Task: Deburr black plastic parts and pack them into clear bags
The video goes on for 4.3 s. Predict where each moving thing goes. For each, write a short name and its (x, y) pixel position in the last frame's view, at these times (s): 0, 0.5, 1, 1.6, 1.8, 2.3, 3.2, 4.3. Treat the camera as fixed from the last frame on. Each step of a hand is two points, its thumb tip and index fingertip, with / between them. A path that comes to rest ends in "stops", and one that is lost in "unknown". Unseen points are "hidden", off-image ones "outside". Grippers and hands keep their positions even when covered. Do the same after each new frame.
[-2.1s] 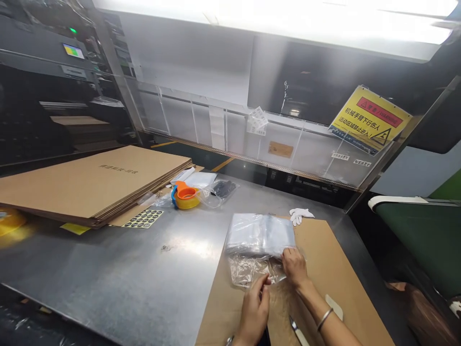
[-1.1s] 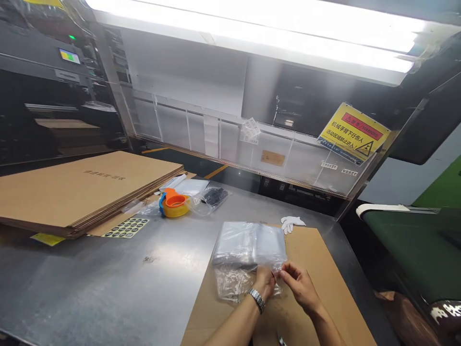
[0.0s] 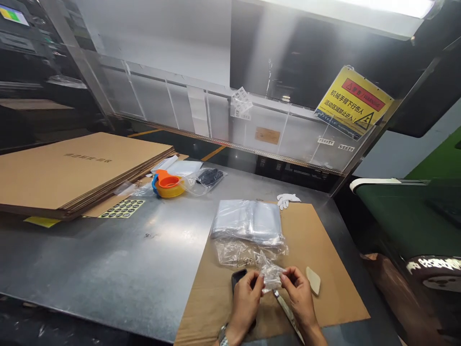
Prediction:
black plastic shell: (238, 283) (238, 283) (244, 304) (249, 314) (249, 314) (249, 314) outside (256, 321)
small clear plastic bag: (271, 277) (239, 296) (222, 290) (227, 287) (224, 287) (223, 293) (231, 290) (251, 305)
small clear plastic bag: (270, 266) (272, 278) (272, 278) (266, 274) (258, 267) (229, 252) hidden hidden
left hand: (266, 276)/(266, 284) (239, 313)/(250, 304) (207, 300)/(213, 294) (211, 298)/(214, 300) (204, 303)/(208, 304) (204, 302)/(209, 301) (218, 300)/(225, 291) (246, 335)/(258, 321)
right hand: (280, 275)/(279, 279) (256, 324)/(244, 329) (249, 318)/(253, 323) (266, 278)/(268, 276) (257, 270)/(259, 275) (231, 259)/(227, 252) outside (272, 315)/(265, 322)

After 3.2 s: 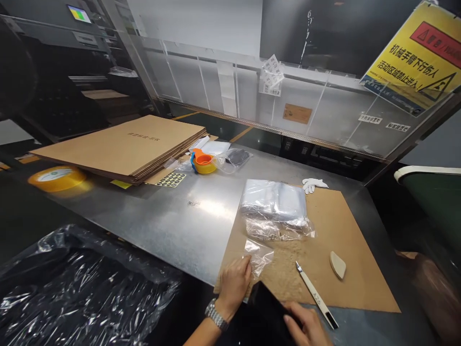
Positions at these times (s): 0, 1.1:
black plastic shell: (268, 311) (283, 287)
small clear plastic bag: (258, 258) (278, 274)
left hand: (248, 263)/(253, 258) (274, 296)/(284, 288)
right hand: (283, 315)/(279, 320) (297, 286)/(290, 290)

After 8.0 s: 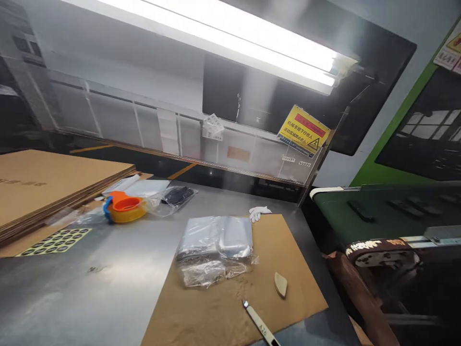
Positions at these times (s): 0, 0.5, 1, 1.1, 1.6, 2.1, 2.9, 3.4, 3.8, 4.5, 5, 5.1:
black plastic shell: hidden hidden (305, 227) (258, 279) outside outside outside (195, 345) outside outside outside outside
beige wedge-shaped sanding block: (281, 284) (281, 284) (281, 284) (280, 284) (276, 288) outside outside outside (215, 336) outside outside outside

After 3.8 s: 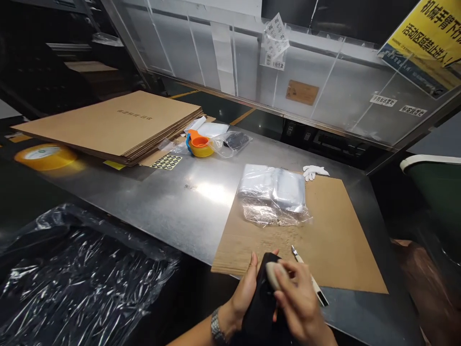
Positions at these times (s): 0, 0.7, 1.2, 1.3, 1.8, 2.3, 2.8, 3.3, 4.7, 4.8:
black plastic shell: (262, 298) (258, 276) (256, 278) (251, 274) (270, 295) (270, 307) (273, 312) (270, 311) (262, 316) (261, 313)
beige wedge-shaped sanding block: (274, 276) (256, 295) (260, 309) (268, 303) (320, 256) stops
left hand: (256, 251)/(278, 251) (249, 246)/(268, 244) (254, 248)/(264, 261) (249, 247)/(261, 256) (280, 292)/(277, 266) (279, 311)/(280, 280) (279, 315)/(281, 285) (276, 315)/(279, 286) (267, 279)/(280, 278) (263, 271)/(284, 291)
right hand: (288, 291)/(279, 269) (257, 306)/(247, 280) (260, 326)/(250, 308) (275, 313)/(267, 300) (315, 258)/(316, 247) (286, 303)/(280, 294) (286, 303)/(289, 307) (283, 305)/(281, 301) (283, 283)/(289, 293) (282, 272)/(287, 282)

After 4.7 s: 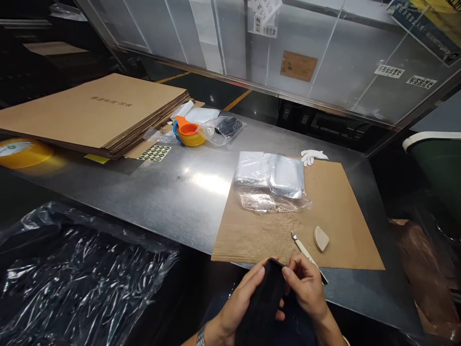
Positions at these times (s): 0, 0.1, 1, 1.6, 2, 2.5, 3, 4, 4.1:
black plastic shell: (263, 301) (261, 298) (251, 280) (235, 261) (229, 262) (229, 262) (230, 260) (201, 272) (201, 272)
cream utility knife: (308, 257) (308, 257) (304, 254) (267, 303) (253, 314) (254, 312) (253, 311) (246, 309) (245, 310)
left hand: (266, 266)/(280, 263) (262, 258)/(284, 275) (247, 252)/(266, 264) (220, 240)/(235, 227) (209, 245)/(219, 224) (208, 248)/(218, 225) (206, 250)/(212, 226) (166, 286)/(172, 248) (164, 289)/(172, 249)
right hand: (282, 268)/(289, 277) (282, 258)/(287, 267) (301, 250)/(300, 247) (266, 309)/(271, 332) (249, 317)/(251, 342) (249, 314)/(254, 342) (249, 315)/(255, 345) (252, 320)/(246, 296) (251, 321)/(245, 296)

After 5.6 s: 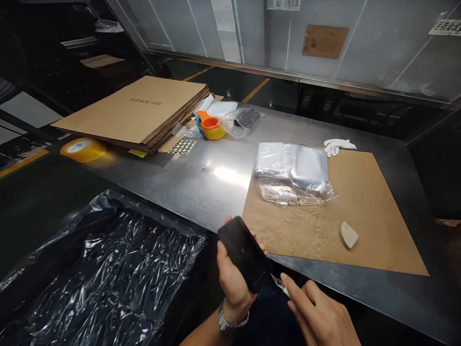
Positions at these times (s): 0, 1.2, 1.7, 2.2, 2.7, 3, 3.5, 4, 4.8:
black plastic shell: (244, 254) (253, 255) (256, 257) (259, 256) (281, 275) (284, 278) (288, 299) (283, 284) (285, 283)
cream utility knife: (284, 287) (289, 293) (291, 293) (287, 328) (291, 287) (291, 289) (313, 262) (316, 266) (309, 272)
left hand: (223, 239)/(231, 218) (235, 236)/(241, 217) (241, 235)/(247, 217) (241, 235)/(247, 215) (279, 244)/(291, 264) (280, 247)/(290, 264) (286, 261)/(306, 293) (277, 248)/(295, 259) (279, 249)/(301, 271)
right hand: (294, 304)/(283, 276) (300, 303)/(289, 279) (299, 302)/(287, 284) (289, 320)/outside (278, 301)/(293, 303) (277, 298)/(293, 302) (300, 264)/(294, 262) (297, 276)/(297, 259) (291, 290)/(296, 249)

